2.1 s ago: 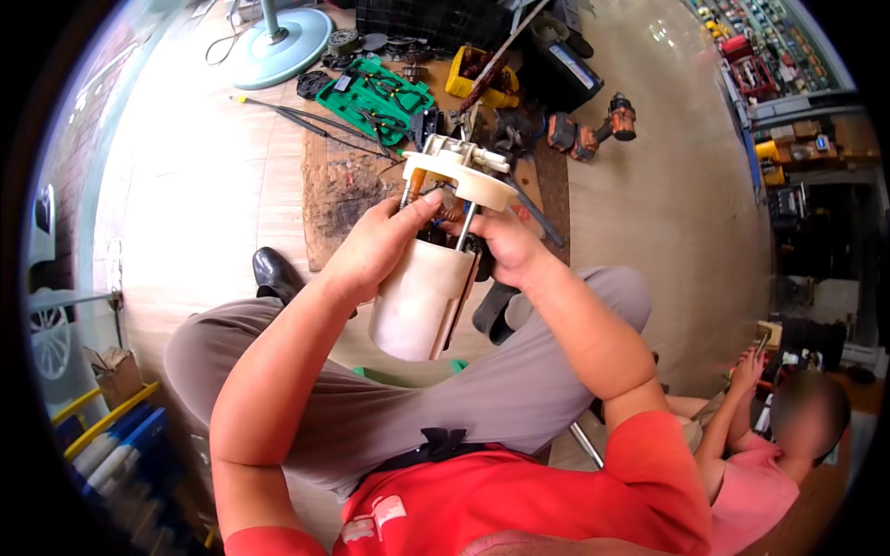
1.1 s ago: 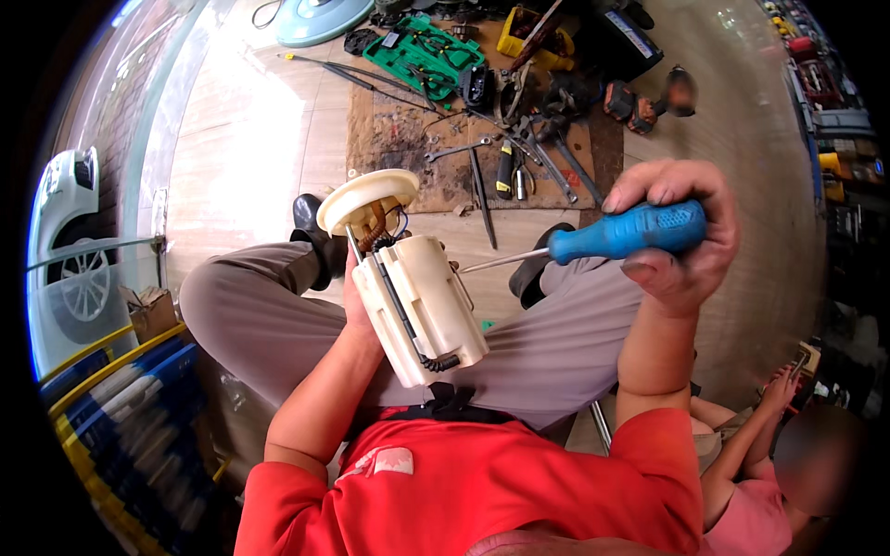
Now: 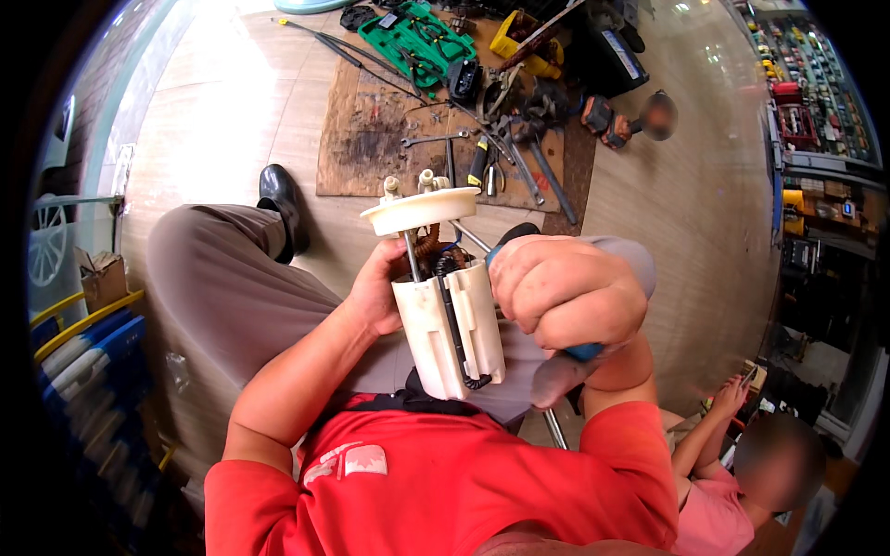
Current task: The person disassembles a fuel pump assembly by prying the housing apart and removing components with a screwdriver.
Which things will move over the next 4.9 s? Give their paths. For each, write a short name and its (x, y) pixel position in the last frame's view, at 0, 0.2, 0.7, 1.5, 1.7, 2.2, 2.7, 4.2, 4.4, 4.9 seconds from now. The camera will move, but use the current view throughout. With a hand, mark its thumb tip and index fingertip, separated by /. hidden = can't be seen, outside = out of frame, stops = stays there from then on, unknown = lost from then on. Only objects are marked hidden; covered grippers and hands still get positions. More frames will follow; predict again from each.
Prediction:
white plastic fuel pump assembly: (441, 295) (441, 298) (446, 292) (452, 304) (455, 301) (467, 310) (471, 308) (475, 311) (474, 311) (465, 312)
blue-handled screwdriver: (498, 256) (519, 284) (510, 267) (518, 278) (531, 260) (547, 277) (550, 277) (590, 262) (628, 264) (512, 259)
left hand: (399, 234)/(451, 239) (406, 238)/(447, 240) (433, 256)/(452, 249) (445, 270)/(455, 257) (448, 266)/(457, 250) (462, 275)/(455, 263) (459, 276)/(466, 261) (462, 263)/(473, 271) (459, 266)/(468, 270) (449, 267)/(457, 271)
right hand: (542, 419)/(546, 345) (510, 377)/(529, 324) (523, 335)/(531, 289) (523, 330)/(538, 295) (558, 293)/(564, 275) (552, 302)/(562, 285) (554, 302)/(565, 291) (702, 272)/(672, 252) (628, 280)/(634, 255) (489, 265)/(506, 244)

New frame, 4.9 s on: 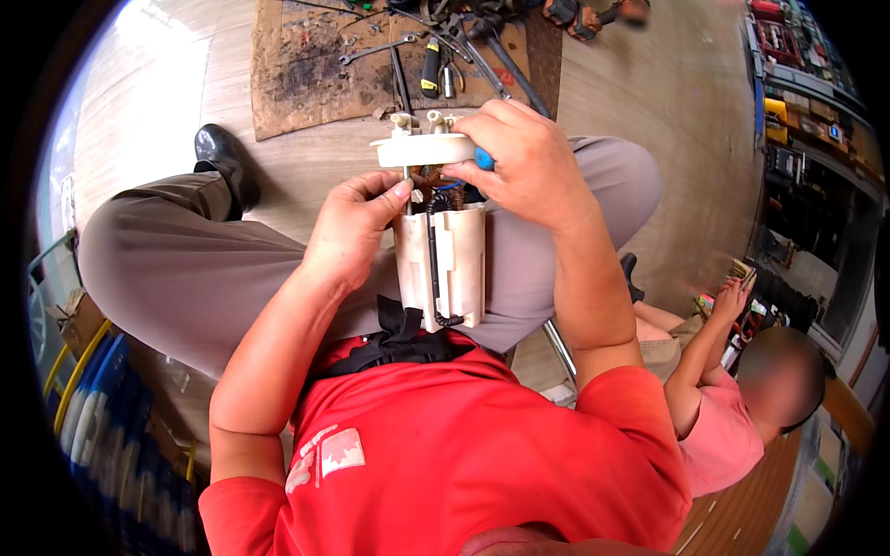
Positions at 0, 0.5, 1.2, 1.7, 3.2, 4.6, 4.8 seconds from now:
white plastic fuel pump assembly: (437, 231) (431, 234) (430, 232) (409, 213) (393, 242) (403, 236) (410, 239)
blue-handled screwdriver: (484, 158) (460, 162) (466, 155) (494, 132) (444, 146) (404, 168) (388, 174)
left hand: (409, 181)/(420, 184) (399, 186)/(403, 200) (405, 185)/(400, 201) (435, 208)/(406, 141) (378, 178)/(389, 179) (380, 193)/(393, 174) (392, 190)/(406, 180)
right hand: (456, 170)/(474, 141) (435, 173)/(453, 144) (438, 167)/(448, 128) (446, 145)/(463, 110) (402, 167)/(415, 130) (460, 204)/(453, 206) (471, 253)/(457, 223)

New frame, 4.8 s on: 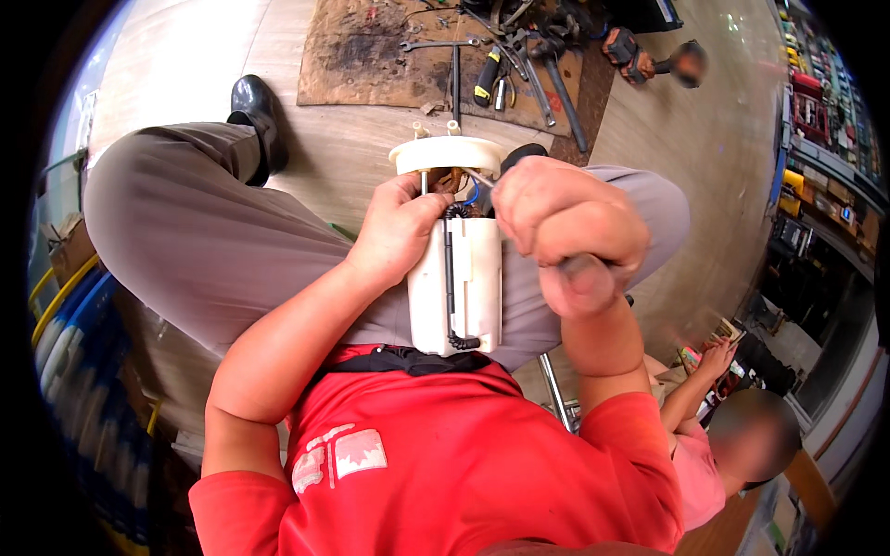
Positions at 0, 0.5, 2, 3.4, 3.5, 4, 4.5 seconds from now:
blue-handled screwdriver: (501, 190) (495, 198) (522, 204) (495, 210) (493, 210) (486, 210) (523, 221)
right hand: (587, 294)/(545, 254) (584, 326)/(544, 268) (570, 326)/(557, 286) (558, 332)/(536, 285) (554, 329)/(536, 284) (536, 271)/(531, 259) (616, 306)/(574, 275)

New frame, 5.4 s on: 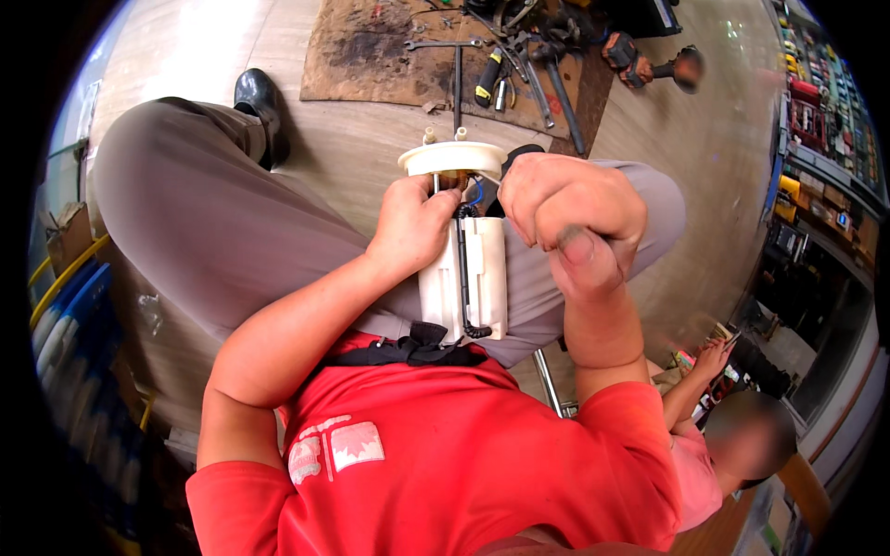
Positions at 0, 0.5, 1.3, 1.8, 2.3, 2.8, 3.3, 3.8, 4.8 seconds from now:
white plastic fuel pump assembly: (459, 242) (456, 232) outside (409, 12) (407, 16) (402, 10) (464, 3) outside outside
blue-handled screwdriver: (509, 189) (615, 188) (548, 73) (493, 74) (507, 71) (511, 64) hidden hidden (523, 81)
left hand: (453, 190)/(460, 188) (438, 172)/(449, 174) outside outside (386, 34)/outside (399, 27)/outside (407, 13)/outside outside outside
right hand: (553, 246)/(544, 236) (751, 262)/(687, 241) (502, 106)/(514, 23) (458, 168)/(451, 52) (451, 131)/(478, 24) (462, 99)/outside (465, 102)/(519, 1) (471, 114)/(487, 41) (471, 108)/(499, 22)

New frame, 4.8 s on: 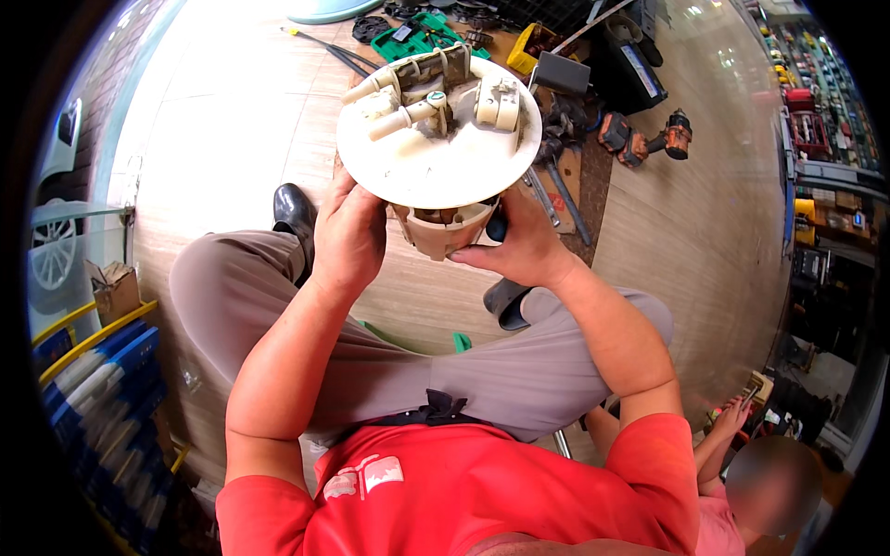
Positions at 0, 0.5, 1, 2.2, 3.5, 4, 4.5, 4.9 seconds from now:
white plastic fuel pump assembly: (439, 156) (458, 168) (443, 189) (445, 203) stops
blue-handled screwdriver: (496, 227) (504, 225) (515, 263) (518, 273) (522, 270) (523, 271) (523, 268) (523, 261)
left hand: (376, 174)/(392, 143) (391, 168)/(406, 128) (407, 160)/(411, 156) (406, 169)/(426, 176) (403, 176)/(428, 182) stops
right hand: (458, 256)/(474, 176) (470, 259)/(470, 183) (484, 196)/(459, 219) (489, 180)/(471, 229) (495, 183)/(477, 224) (496, 184)/(477, 227) (501, 179)/(479, 217) (508, 173)/(483, 205)

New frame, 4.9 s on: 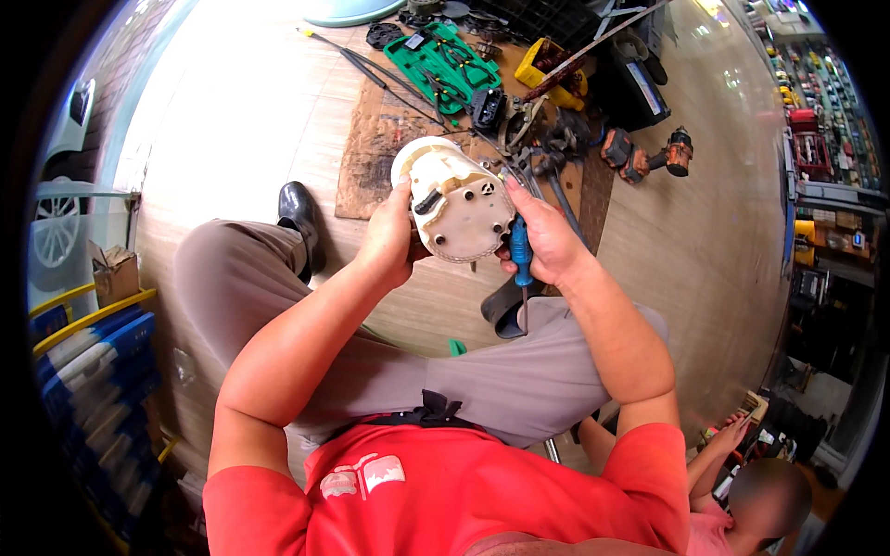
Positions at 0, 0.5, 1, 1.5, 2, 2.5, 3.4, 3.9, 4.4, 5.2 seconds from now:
white plastic fuel pump assembly: (451, 200) (451, 183) (440, 174) (437, 174) (442, 180) (447, 187) (448, 195) (447, 195) (446, 199) (454, 208)
blue-handled screwdriver: (521, 264) (525, 256) (519, 247) (517, 246) (519, 251) (520, 254) (522, 258) (520, 258) (521, 262) hidden
left hand: (411, 177)/(435, 186) (408, 165)/(420, 181) (408, 164)/(406, 177) (412, 166)/(402, 178) (401, 162)/(410, 174) (399, 169)/(422, 179) (405, 178)/(438, 176) (404, 179)/(436, 176) (405, 183)/(436, 181) (410, 196)/(448, 193)
right hand: (511, 177)/(485, 208) (532, 163)/(492, 178) (529, 161)/(489, 174) (524, 167)/(489, 177) (528, 168)/(491, 173) (521, 170)/(494, 200) (508, 182)/(492, 215) (505, 185)/(492, 218) (505, 187)/(492, 220) (490, 203)/(493, 220)

